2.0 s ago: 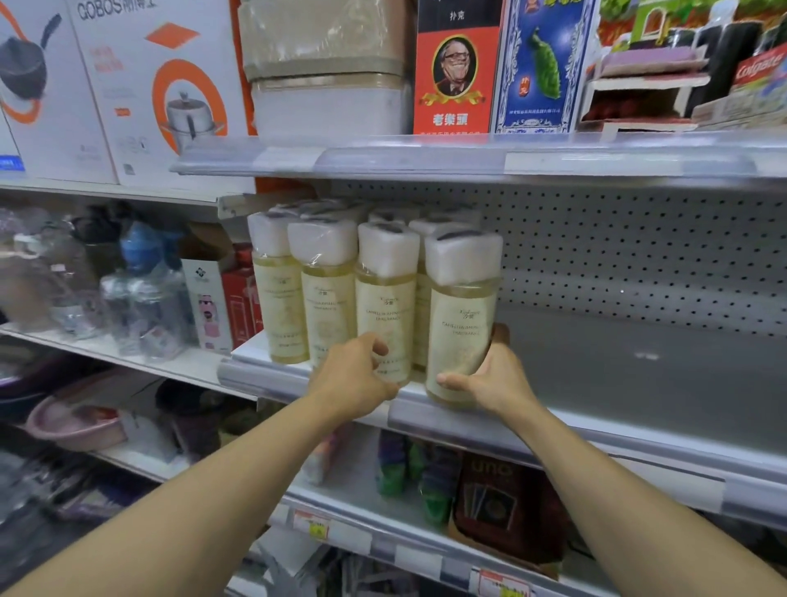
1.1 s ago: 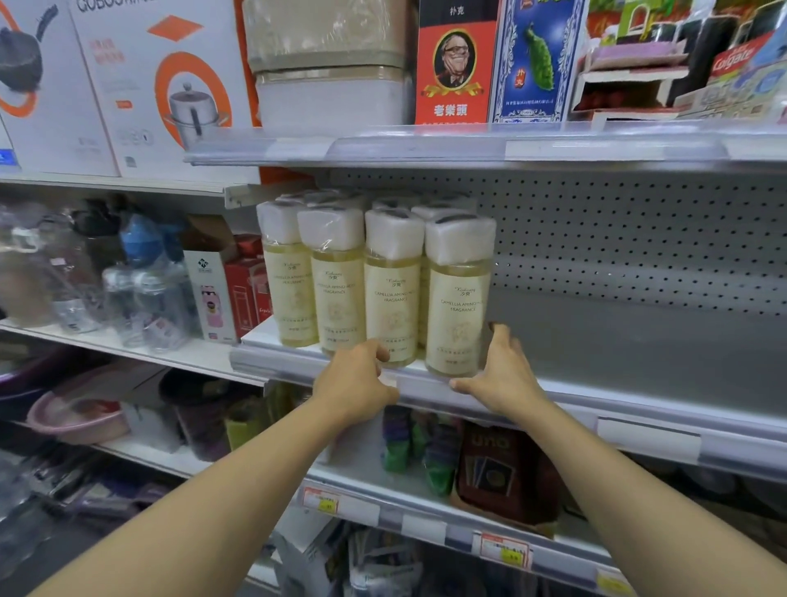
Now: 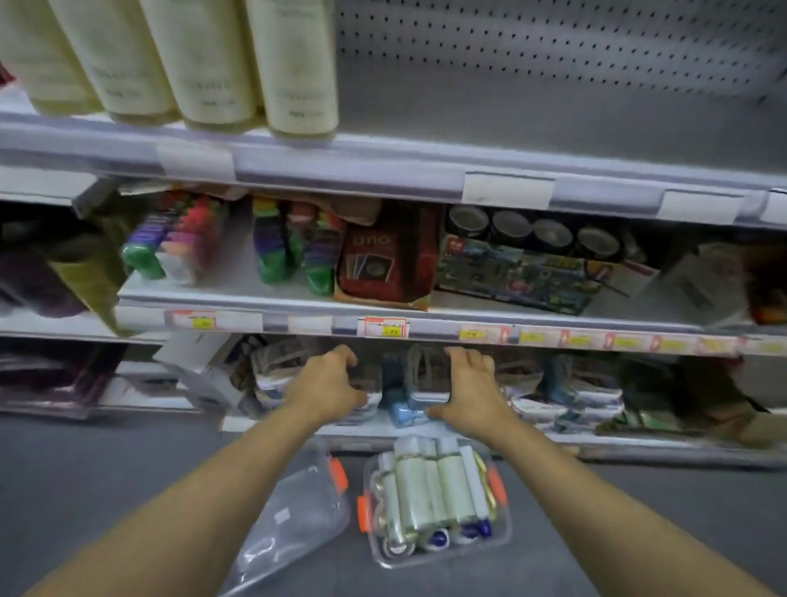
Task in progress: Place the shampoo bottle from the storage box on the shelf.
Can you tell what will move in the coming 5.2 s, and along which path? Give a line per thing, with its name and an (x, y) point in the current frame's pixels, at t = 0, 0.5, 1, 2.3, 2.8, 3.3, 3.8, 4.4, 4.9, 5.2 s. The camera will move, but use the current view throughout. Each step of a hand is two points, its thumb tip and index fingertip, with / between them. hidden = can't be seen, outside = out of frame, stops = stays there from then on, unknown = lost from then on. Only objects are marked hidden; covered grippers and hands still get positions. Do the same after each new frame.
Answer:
yellow shampoo bottle with white cap: (412, 482) (412, 482) (412, 482) (439, 476) (452, 474) (464, 484) (454, 478) (449, 482) (450, 465) (445, 444)
yellow shampoo bottle with white cap: (390, 499) (390, 499) (390, 499) (390, 499) (390, 499) (396, 495) (391, 496) (392, 491) (380, 473) (366, 449)
left hand: (367, 395)/(353, 364) (419, 481)/(398, 460) (423, 507)/(399, 487) (442, 508)/(435, 487) (464, 521)/(440, 495) (413, 521)/(392, 501) (418, 518)/(382, 506) (417, 513)/(396, 500) (411, 507)/(387, 481) (398, 502)/(370, 462)
right hand: (421, 405)/(444, 348) (466, 475)/(476, 430) (449, 504)/(458, 471) (430, 478)/(438, 467) (443, 486)/(452, 469) (450, 497)/(471, 473) (443, 492)/(463, 469) (438, 496)/(457, 472) (435, 482)/(458, 448) (428, 462)/(455, 415)

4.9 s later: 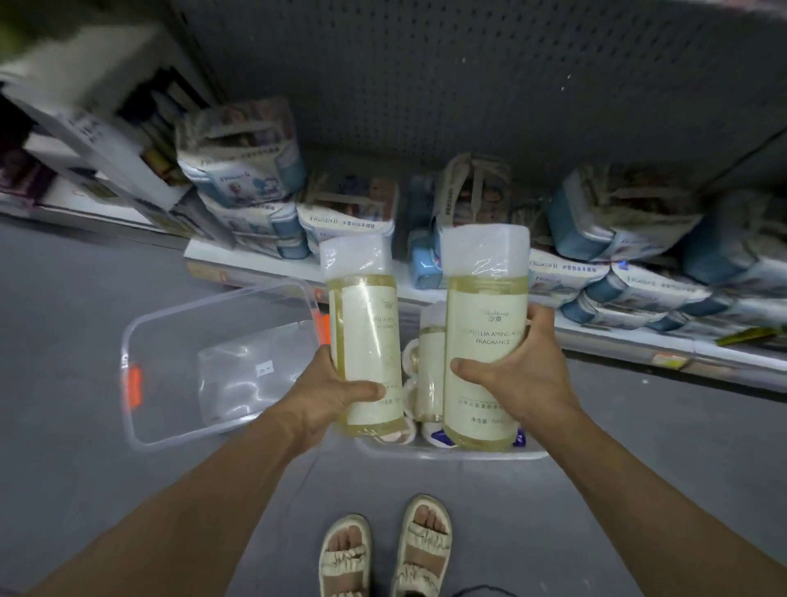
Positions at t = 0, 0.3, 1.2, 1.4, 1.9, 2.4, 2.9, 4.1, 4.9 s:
yellow shampoo bottle with white cap: (484, 335) (484, 239) hidden hidden hidden hidden hidden hidden hidden
yellow shampoo bottle with white cap: (364, 335) (282, 267) hidden hidden hidden hidden hidden hidden hidden
left hand: (392, 397)/(369, 348) (324, 387)/(305, 297) unknown
right hand: (448, 362)/(507, 311) (423, 303)/(533, 185) unknown

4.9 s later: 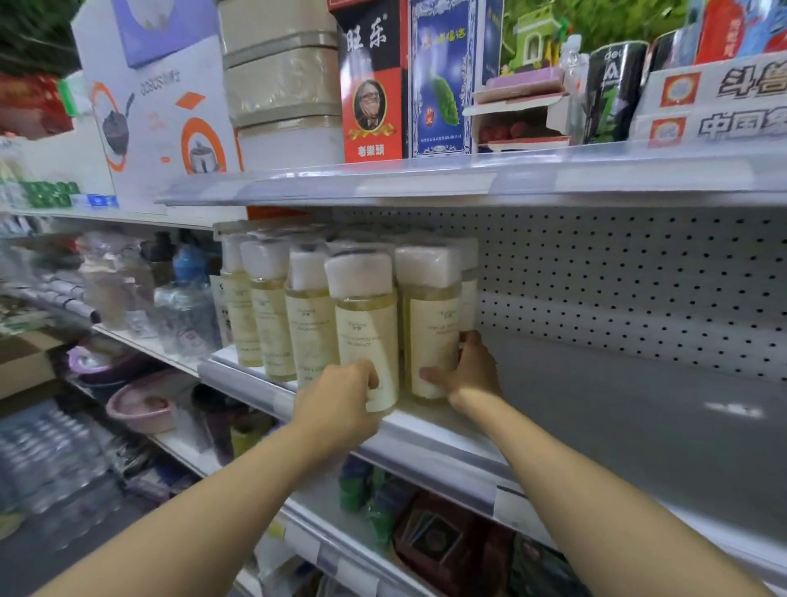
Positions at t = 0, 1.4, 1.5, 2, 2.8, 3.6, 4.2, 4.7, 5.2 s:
yellow shampoo bottle with white cap: (432, 322) (431, 307) (433, 306) (440, 300) (444, 301) (444, 301) hidden hidden hidden
left hand: (373, 416)/(374, 379) (349, 413)/(346, 387) (346, 412)/(344, 387) (343, 413)/(341, 387) (335, 439)/(344, 412) outside outside outside outside
right hand: (415, 374)/(451, 339) (404, 362)/(449, 333) (410, 359)/(453, 331) (417, 353)/(459, 327) (425, 391)/(461, 351) outside outside outside outside

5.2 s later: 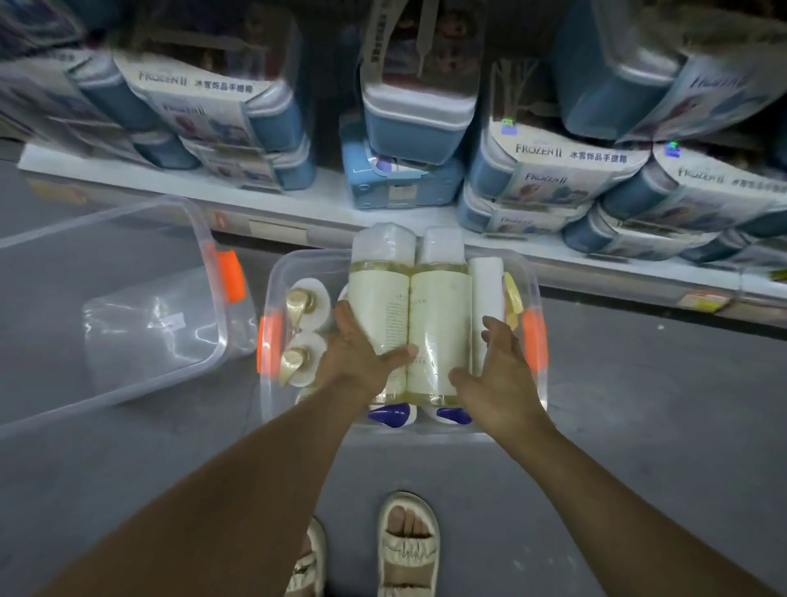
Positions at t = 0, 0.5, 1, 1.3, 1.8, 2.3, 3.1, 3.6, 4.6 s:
yellow shampoo bottle with white cap: (380, 311) (346, 320) (341, 322) (365, 311) (345, 315) (312, 306) (273, 294) hidden hidden
yellow shampoo bottle with white cap: (439, 318) (439, 318) (439, 318) (439, 318) (439, 318) (425, 312) (418, 296) hidden hidden
left hand: (414, 346)/(354, 306) (358, 344)/(344, 330) (357, 372)/(306, 313) (370, 382)/(320, 303) (348, 412)/(374, 341) (339, 369)/(309, 317) (309, 358)/(271, 305) unknown
right hand: (454, 368)/(483, 315) (416, 356)/(453, 308) (319, 307)/(370, 295) (329, 296)/(380, 287) (339, 295)/(339, 279) (387, 342)/(458, 290) (394, 335)/(427, 290) unknown

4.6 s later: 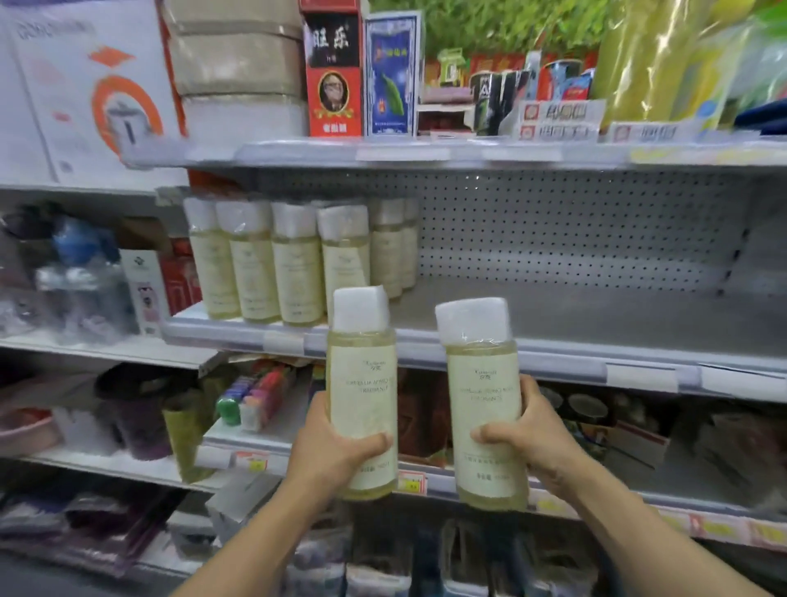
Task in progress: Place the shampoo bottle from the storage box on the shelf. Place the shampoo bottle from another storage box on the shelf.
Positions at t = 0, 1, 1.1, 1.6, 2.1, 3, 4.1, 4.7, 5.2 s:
yellow shampoo bottle with white cap: (363, 391) (335, 311) (333, 309) (344, 303) (380, 282) (391, 277) stops
yellow shampoo bottle with white cap: (483, 401) (422, 234) (419, 232) (410, 230) (419, 202) (419, 202) (419, 202) hidden hidden
left hand: (393, 442)/(350, 401) (380, 331)/(339, 302) (379, 329)/(338, 300) (383, 329)/(353, 298) (417, 307)/(385, 281) (416, 302)/(384, 284) (377, 322)/(358, 299) (362, 433)/(339, 396) (383, 593)/(358, 549)
right hand: (466, 437)/(490, 379) (385, 289)/(403, 265) (383, 288)/(399, 260) (380, 297)/(394, 281) (428, 291)/(429, 269) (437, 307)/(438, 283) (438, 320)/(442, 286) (434, 426)/(437, 375) (461, 590)/(467, 525)

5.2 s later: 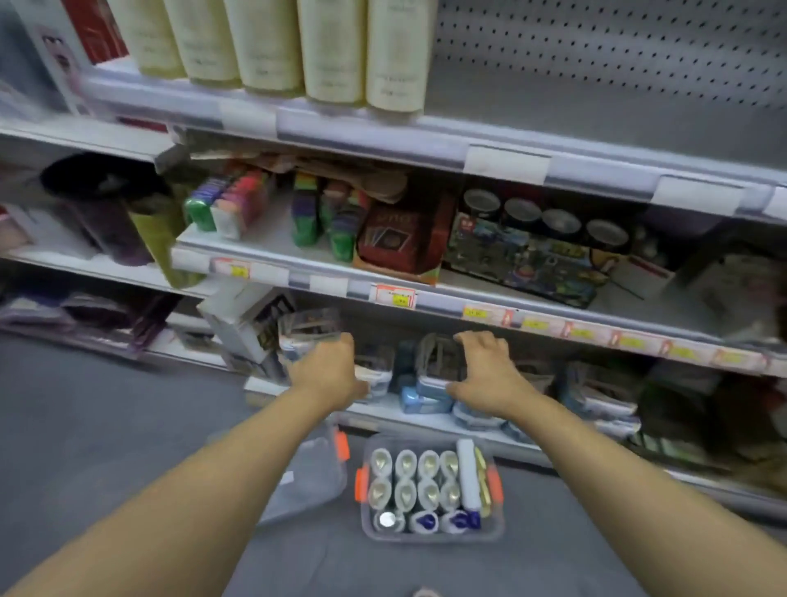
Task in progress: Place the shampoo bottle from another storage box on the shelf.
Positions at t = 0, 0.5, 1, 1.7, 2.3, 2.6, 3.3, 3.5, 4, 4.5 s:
white Head & Shoulders bottle with blue pump: (469, 480) (469, 480) (469, 480) (469, 479) (471, 469) (470, 447) (427, 483) (421, 485) stops
white Head & Shoulders bottle with blue pump: (456, 522) (456, 522) (456, 522) (456, 522) (456, 522) (456, 522) (456, 522) (457, 519) (456, 520) (473, 505)
left hand: (369, 382)/(346, 348) (404, 476)/(385, 448) (449, 511)/(429, 487) (446, 500)/(435, 482) (443, 501)/(433, 479) (445, 491)/(433, 462) (440, 510)/(423, 491) (439, 509)/(416, 492) (432, 511)/(410, 491) (438, 508)/(413, 488)
right hand: (445, 384)/(457, 334) (475, 463)/(481, 426) (500, 500)/(495, 467) (481, 506)/(466, 490) (479, 483)/(465, 466) (467, 454)/(470, 434) (457, 494)/(455, 484) (469, 531)/(466, 509) (465, 525)/(462, 507) (476, 501)/(483, 482)

